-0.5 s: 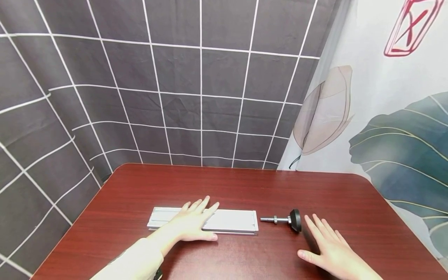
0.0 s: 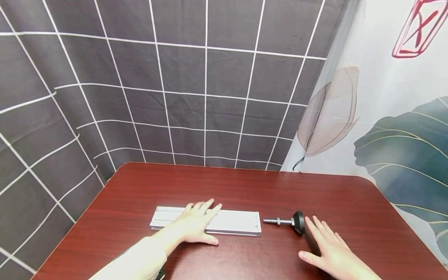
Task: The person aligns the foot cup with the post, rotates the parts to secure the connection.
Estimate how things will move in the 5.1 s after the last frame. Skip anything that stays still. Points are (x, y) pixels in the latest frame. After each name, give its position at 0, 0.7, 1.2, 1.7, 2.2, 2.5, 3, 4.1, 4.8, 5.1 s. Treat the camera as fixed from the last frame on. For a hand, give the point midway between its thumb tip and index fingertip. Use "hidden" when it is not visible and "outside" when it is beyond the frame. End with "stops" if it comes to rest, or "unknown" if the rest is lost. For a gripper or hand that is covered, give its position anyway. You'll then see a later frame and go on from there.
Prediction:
silver aluminum post: (206, 220) (206, 220) (207, 221) (209, 220) (212, 227) stops
black foot cup with threaded stem: (292, 222) (292, 222) (292, 222) (292, 222) (292, 222) (292, 222) (292, 222) (302, 220) (319, 211) (320, 206)
right hand: (306, 236) (308, 236) (310, 236) (313, 228) (308, 225) (306, 222) (301, 221) (306, 218) (324, 206) (328, 201)

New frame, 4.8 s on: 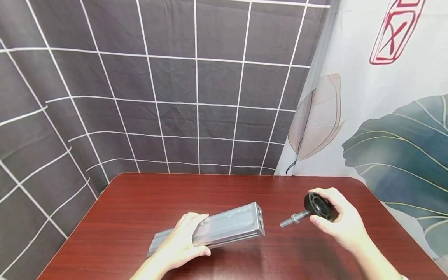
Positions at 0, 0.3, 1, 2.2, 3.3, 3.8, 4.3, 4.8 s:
black foot cup with threaded stem: (311, 211) (311, 206) (301, 206) (299, 211) (301, 212) (301, 215) stops
right hand: (315, 206) (319, 200) (308, 201) (312, 211) (318, 211) (320, 215) (318, 213) (320, 216)

